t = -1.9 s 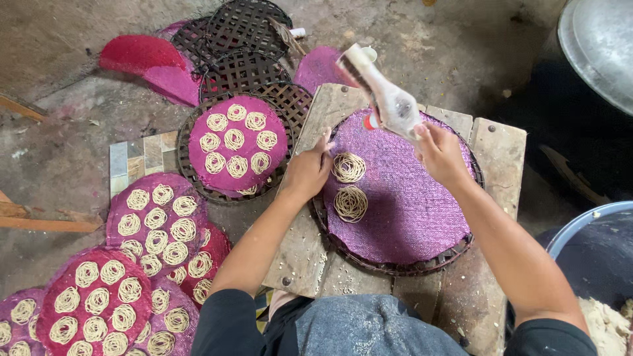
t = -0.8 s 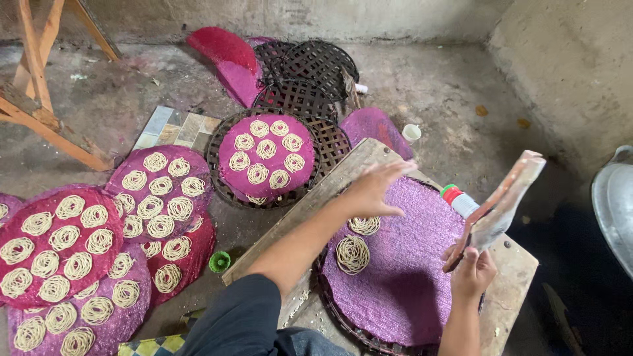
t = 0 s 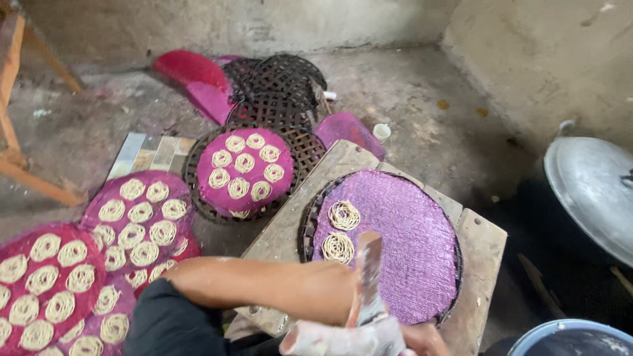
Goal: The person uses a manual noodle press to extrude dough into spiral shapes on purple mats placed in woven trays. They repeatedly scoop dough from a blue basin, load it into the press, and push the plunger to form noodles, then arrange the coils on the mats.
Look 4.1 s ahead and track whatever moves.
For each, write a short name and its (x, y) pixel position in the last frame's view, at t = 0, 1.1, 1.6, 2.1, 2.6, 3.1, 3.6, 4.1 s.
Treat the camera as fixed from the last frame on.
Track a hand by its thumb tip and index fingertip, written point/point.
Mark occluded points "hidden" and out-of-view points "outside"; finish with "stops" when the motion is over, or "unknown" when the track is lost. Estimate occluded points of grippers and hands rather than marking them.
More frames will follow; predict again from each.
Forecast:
wooden noodle press barrel with red nozzle: (370, 309) (395, 300) (462, 338) outside (494, 344) (418, 298) (388, 266) (383, 225)
wooden press plunger with white piston: (366, 339) (452, 291) (526, 328) outside (556, 342) (473, 302) (439, 255) (422, 197)
wooden dough spatula: hidden hidden outside outside outside outside (455, 326) (402, 294)
left hand: (348, 325)/(357, 315) (395, 329)/(395, 331) outside outside outside (423, 327)/(453, 286) (392, 274)/(410, 235) (386, 233)/(389, 188)
right hand: (398, 349)/(375, 332) outside outside outside outside (453, 353)/(452, 334) (440, 327)/(437, 303) (406, 318)/(408, 290)

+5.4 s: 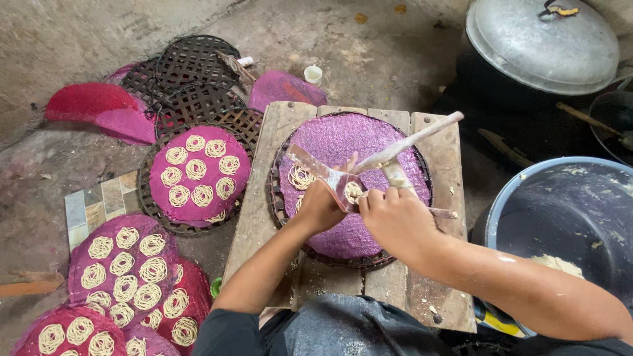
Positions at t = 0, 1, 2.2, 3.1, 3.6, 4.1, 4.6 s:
wooden noodle press barrel with red nozzle: (343, 188) (353, 222) (444, 193) (333, 229) (330, 202) (325, 194) (333, 189)
wooden press plunger with white piston: (389, 160) (433, 219) (483, 216) (366, 207) (355, 183) (351, 179) (358, 174)
wooden dough spatula: (405, 205) (491, 267) stops
left hand: (358, 205)/(357, 156) (367, 246)/(368, 219) (292, 125)/(292, 115) (264, 165)/(314, 139) (272, 152)/(281, 144) (267, 143)/(281, 139) (277, 136)/(303, 133)
right hand: (380, 210)/(376, 197) (441, 225)/(467, 188) (426, 228)/(426, 205) (402, 226)/(371, 264) (385, 201)/(404, 203) (377, 196)/(398, 205) (381, 188)/(394, 187)

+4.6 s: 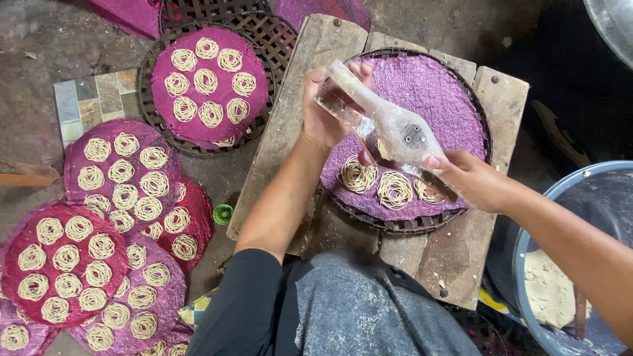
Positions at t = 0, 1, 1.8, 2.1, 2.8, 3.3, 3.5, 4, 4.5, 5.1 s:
wooden noodle press barrel with red nozzle: (372, 146) (362, 121) (352, 109) (357, 96) (370, 96) (360, 69) (358, 78) (370, 71) (375, 60) (385, 46)
wooden press plunger with white piston: (408, 135) (391, 103) (375, 93) (380, 82) (401, 85) (380, 51) (378, 61) (385, 50) (392, 42) (406, 44)
left hand: (321, 66)/(355, 70) (275, 33)/(309, 46) (272, 36)/(300, 44) (289, 19)/(325, 25) (343, 106)/(332, 92) outside/(312, 1) outside/(315, 12) outside/(317, 6) (341, 25)/(364, 49) (350, 62)/(352, 29)
right hand: (430, 158)/(438, 155) (419, 120)/(428, 127) (398, 104)/(407, 130) (401, 96)/(406, 100) (425, 103)/(411, 112) (404, 69)/(409, 85) (401, 71)/(402, 98) (406, 60)/(414, 79) (419, 53)/(421, 59) (424, 57)/(425, 50)

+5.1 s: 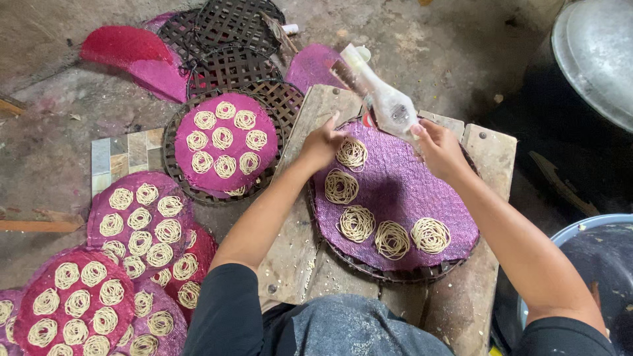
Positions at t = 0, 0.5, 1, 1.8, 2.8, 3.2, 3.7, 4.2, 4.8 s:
wooden noodle press barrel with red nozzle: (376, 112) (449, 165) (462, 173) (382, 185) (405, 176) (418, 160) (505, 214) (532, 255) (465, 244)
wooden press plunger with white piston: (395, 110) (473, 168) (490, 176) (399, 174) (421, 166) (440, 160) (531, 213) (552, 266) (489, 256)
woven tray with light purple mat: (394, 196) (394, 196) (394, 196) (394, 196) (394, 196) (394, 196) (394, 196) (398, 192) (392, 222)
left hand: (345, 125)/(346, 99) (355, 178)/(352, 173) (340, 155)/(342, 151) (320, 122)/(345, 139) (373, 141)/(390, 159) (375, 171)/(380, 145) (343, 178)/(353, 157) (317, 213)/(306, 188) (428, 248)/(464, 198)
right hand: (410, 121)/(413, 114) (492, 205)/(450, 186) (504, 213)/(469, 191) (421, 185)/(427, 189) (447, 178)/(443, 187) (461, 180)/(448, 183) (535, 260)/(492, 241) (539, 297)/(502, 257) (480, 289)/(477, 269)

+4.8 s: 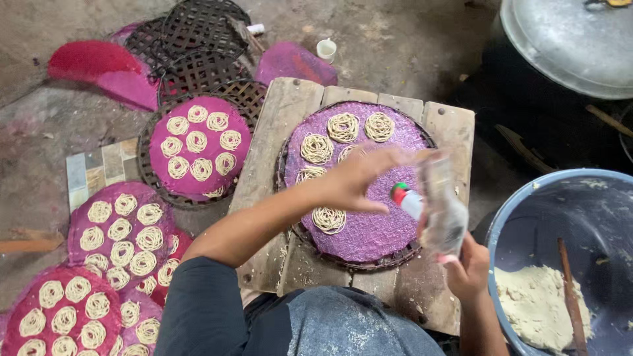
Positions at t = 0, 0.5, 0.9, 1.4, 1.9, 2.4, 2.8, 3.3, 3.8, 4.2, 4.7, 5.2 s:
wooden noodle press barrel with red nozzle: (425, 210) (338, 316) (362, 205) (450, 255) (461, 234) (491, 228) (509, 226) (501, 248) (502, 240) (478, 209) (491, 222) (460, 216)
wooden press plunger with white piston: (447, 218) (381, 336) (483, 321) (513, 263) (521, 239) (561, 225) (569, 214) (574, 234) (569, 215) (539, 188) (559, 189) (511, 191)
wooden dough spatula: (572, 297) (572, 297) (572, 297) (572, 297) (621, 320) (576, 292) (542, 299) (578, 291) (578, 271) (576, 350) (511, 277) (574, 322)
left hand: (388, 216)/(413, 163) (373, 313)/(384, 304) (356, 243)/(387, 233) (448, 279)/(453, 276) (458, 257)/(460, 259) (494, 255)/(494, 253) (510, 254)/(516, 244) (491, 267)/(532, 210) (494, 262)/(528, 207) (485, 231)/(500, 180) (501, 219)/(511, 171) (467, 246)/(470, 227)
right hand: (440, 249)/(439, 233) (411, 346)/(429, 322) (516, 344)/(536, 323) (607, 320)/outside (625, 344)/(626, 332) (583, 321)/(594, 296) (551, 320)/(542, 296) (590, 318)/(591, 300) (581, 299)/(594, 281) outside/(565, 336) (514, 307)/(521, 278) (589, 344)/(580, 335)

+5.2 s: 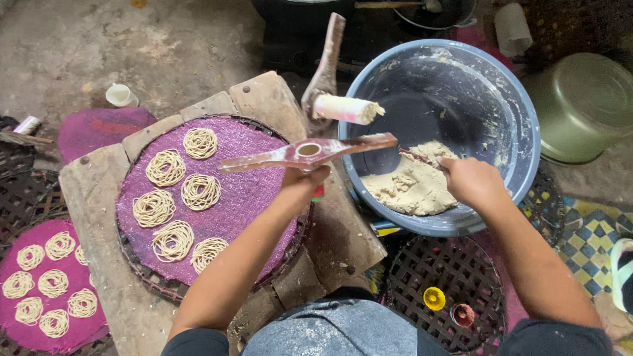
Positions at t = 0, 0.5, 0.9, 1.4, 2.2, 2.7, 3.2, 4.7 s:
wooden noodle press barrel with red nozzle: (309, 152) (360, 159) (361, 156) (255, 151) (198, 201) (202, 201) (178, 205) (171, 184)
wooden press plunger with white piston: (324, 105) (378, 121) (382, 119) (274, 97) (221, 148) (220, 141) (187, 136) (176, 126)
wooden dough spatula: (435, 163) (426, 160) (416, 157) (401, 151) (254, 166) (257, 174) (243, 160) (400, 133)
left hand: (328, 171)/(323, 154) (376, 175)/(375, 167) (378, 172)/(373, 159) (271, 157)/(258, 132) (225, 207)/(203, 176) (220, 202)/(196, 167) (200, 200)/(160, 168) (202, 192)/(199, 183)
right hand: (449, 171)/(444, 169) (407, 194)/(415, 195) (404, 194)/(390, 188) (421, 160)/(402, 154) (246, 186)/(226, 170) (239, 189)/(235, 179) (250, 177)/(236, 164) (395, 141)/(405, 122)

